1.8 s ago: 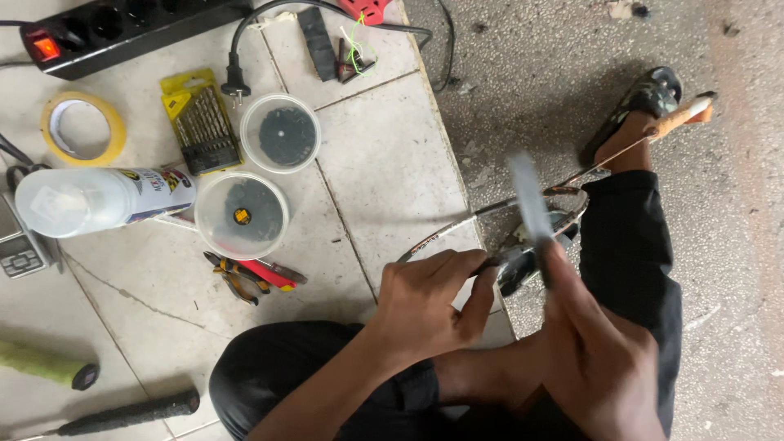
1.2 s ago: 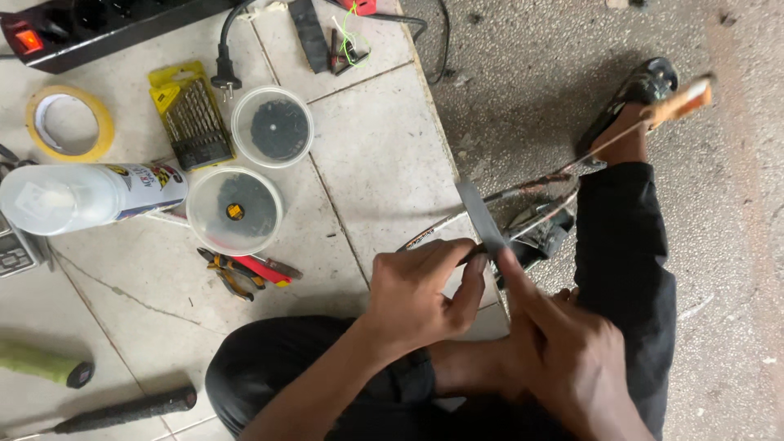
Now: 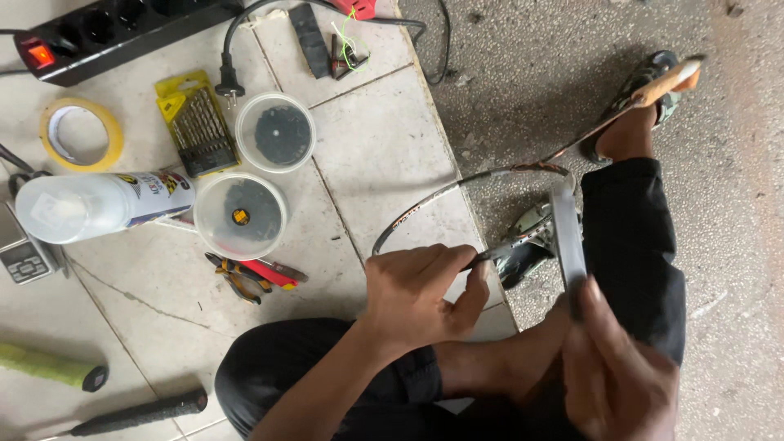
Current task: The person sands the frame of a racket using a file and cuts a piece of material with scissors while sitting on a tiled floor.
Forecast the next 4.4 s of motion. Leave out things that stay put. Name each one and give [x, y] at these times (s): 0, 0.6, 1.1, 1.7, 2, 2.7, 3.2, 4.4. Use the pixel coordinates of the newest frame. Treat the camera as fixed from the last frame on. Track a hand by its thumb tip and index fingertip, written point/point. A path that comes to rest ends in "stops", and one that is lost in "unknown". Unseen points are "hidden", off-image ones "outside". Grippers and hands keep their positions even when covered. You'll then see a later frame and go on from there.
unstrung badminton racket with orange accents: [539, 165] [533, 137] [540, 140] [540, 140] [541, 139] [540, 147] stops
flat metal file: [570, 249] [467, 198] [507, 281] [547, 281] [503, 278] [524, 301] [513, 236] [509, 282]
left hand: [478, 262]/[471, 268] [483, 266]/[475, 278] [480, 267]/[466, 280] [476, 270]/[466, 278] [486, 272]/[471, 288] [492, 282]/[472, 295] stops
right hand: [575, 331]/[585, 284] [504, 270]/[492, 225] [530, 333]/[527, 303] [564, 345]/[569, 311] [524, 326]/[518, 298] [548, 361]/[547, 328] [537, 298]/[531, 264] [537, 339]/[529, 304]

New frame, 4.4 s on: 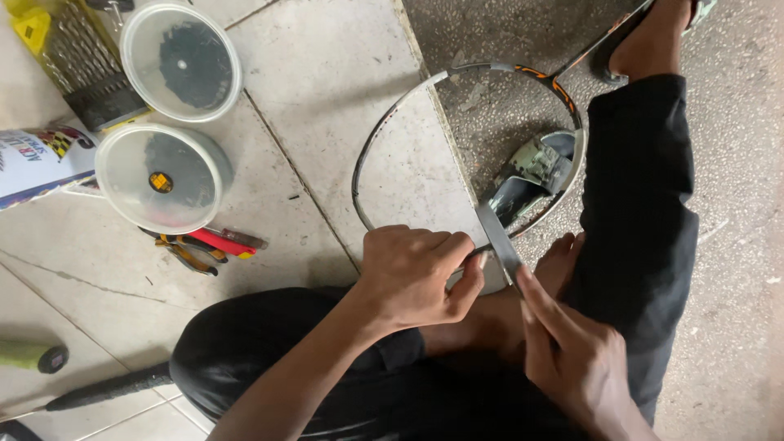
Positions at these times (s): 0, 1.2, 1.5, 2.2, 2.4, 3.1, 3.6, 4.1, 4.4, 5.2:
unstrung badminton racket with orange accents: [550, 78] [576, 88] [598, 196] [622, 196] [583, 184] [575, 163] stops
flat metal file: [500, 243] [629, 117] [656, 81] [568, 60] [540, 48] [461, 130] [459, 122] [456, 90] [456, 93] [459, 101]
left hand: [480, 256]/[457, 267] [469, 252]/[445, 274] [448, 270]/[440, 295] [448, 151]/[445, 127] [446, 111]/[445, 105] [438, 107]/[439, 106] [440, 106]/[439, 108] stops
right hand: [529, 306]/[522, 270] [569, 220]/[627, 137] [573, 200]/[580, 187] [537, 119]/[555, 161] [514, 91]/[539, 149] [490, 191]/[472, 144] [487, 191]/[469, 143] [485, 159]/[467, 111] [485, 160]/[466, 119] [479, 172]/[472, 121]

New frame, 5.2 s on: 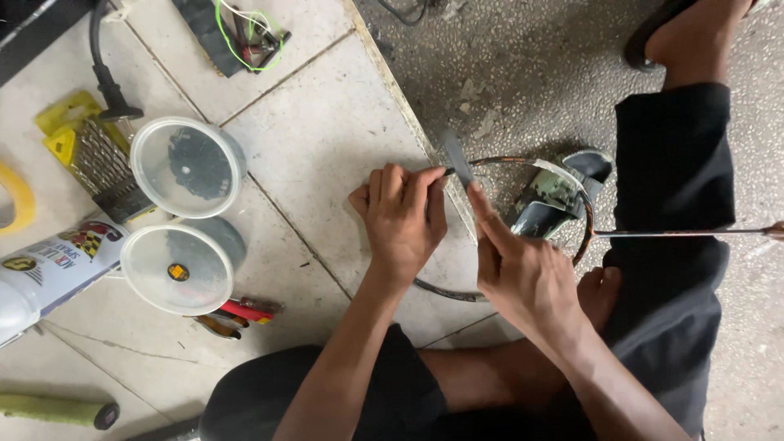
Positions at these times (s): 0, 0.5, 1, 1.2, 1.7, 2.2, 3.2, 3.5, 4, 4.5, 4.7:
unstrung badminton racket with orange accents: [590, 233] [591, 235] [591, 237] [590, 238] [589, 238] [591, 238] [592, 232] [594, 228] [593, 225] [614, 221] [611, 214]
flat metal file: [459, 164] [460, 167] [460, 158] [459, 154] [464, 171] [454, 158] [454, 154] [454, 155] [451, 137] [629, 116] [628, 109]
right hand: [486, 234]/[474, 185] [487, 235]/[472, 187] [488, 232]/[468, 173] [483, 221]/[467, 176] [490, 245]/[476, 198] [482, 226]/[462, 180] [489, 213]/[467, 181] [481, 211]/[464, 182] [477, 202]/[460, 168] [579, 169]/[586, 155] [581, 173]/[610, 194]

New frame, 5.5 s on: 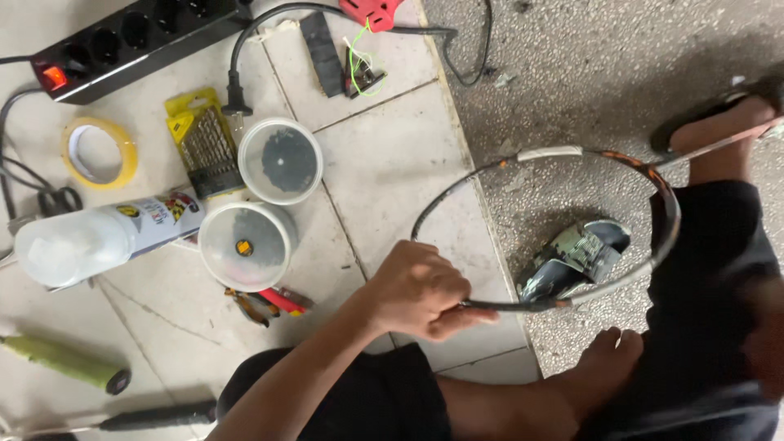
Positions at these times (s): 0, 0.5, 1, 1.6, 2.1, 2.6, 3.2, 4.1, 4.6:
unstrung badminton racket with orange accents: [648, 169] [657, 217] [645, 228] [636, 241] [643, 238] [657, 232] [666, 217] [674, 226] [667, 191]
flat metal file: [563, 205] [507, 222] [485, 219] [479, 211] [480, 214] [476, 202] [476, 196] [476, 202] [473, 214]
left hand: [486, 314]/[438, 314] [499, 350]/[445, 331] [495, 357]/[441, 332] [488, 353]/[431, 329] [490, 350]/[434, 327] [489, 352]/[433, 329] [487, 349]/[431, 322] [493, 363]/[436, 334] [487, 349]/[431, 326]
right hand: [754, 74]/[732, 76] [532, 288]/[527, 257] [523, 284]/[502, 246] [515, 273]/[501, 239] [519, 278]/[502, 243] [509, 261]/[500, 228] [508, 256]/[499, 224] [512, 260]/[499, 229] [509, 272]/[496, 240]

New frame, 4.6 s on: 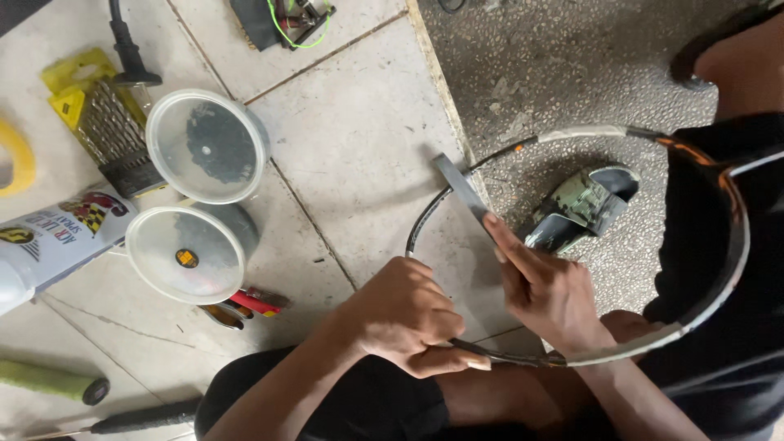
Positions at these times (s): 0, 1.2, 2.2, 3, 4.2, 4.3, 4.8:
unstrung badminton racket with orange accents: [723, 173] [722, 54] [526, 108] [514, 115] [712, 49] [715, 62] [722, 132]
flat metal file: [464, 191] [458, 166] [463, 171] [461, 163] [466, 181] [457, 152] [468, 178]
left hand: [484, 368]/[418, 340] [428, 293]/[371, 305] [307, 131]/[314, 197] [327, 140]/[331, 210] [447, 255]/[387, 292] [461, 277]/[401, 304] [491, 341]/[428, 329]
right hand: [508, 256]/[493, 224] [502, 235]/[477, 197] [506, 236]/[480, 197] [502, 227]/[475, 192] [506, 246]/[478, 209] [495, 229]/[471, 189] [510, 251]/[489, 211]

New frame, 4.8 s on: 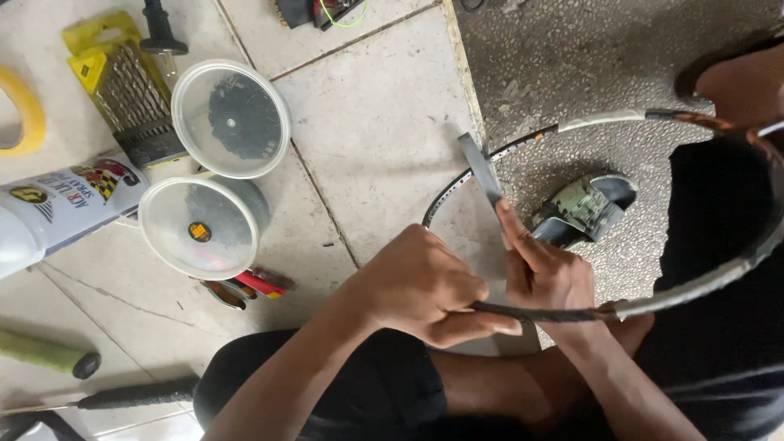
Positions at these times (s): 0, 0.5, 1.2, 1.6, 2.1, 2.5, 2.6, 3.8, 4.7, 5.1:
unstrung badminton racket with orange accents: [750, 135] [699, 200] [704, 204] [732, 187] [766, 118] [770, 67] [772, 72] [778, 45] [773, 91] [761, 132]
flat metal file: [483, 173] [480, 147] [481, 166] [485, 179] [468, 150] [478, 160] [484, 173] [481, 156] stops
left hand: [508, 327]/[443, 314] [497, 347]/[442, 325] [494, 342]/[442, 323] [499, 343]/[444, 322] [475, 318]/[422, 312] [445, 248]/[401, 273] [449, 250]/[399, 274] [439, 218]/[400, 254] [485, 269]/[413, 280] [504, 309]/[433, 299]
right hand: [518, 247]/[502, 207] [520, 226]/[495, 183] [518, 241]/[498, 199] [524, 250]/[505, 207] [507, 222]/[490, 188] [517, 235]/[499, 207] [522, 247]/[504, 231] [516, 232]/[501, 196] [508, 221]/[492, 180] [516, 236]/[498, 196]

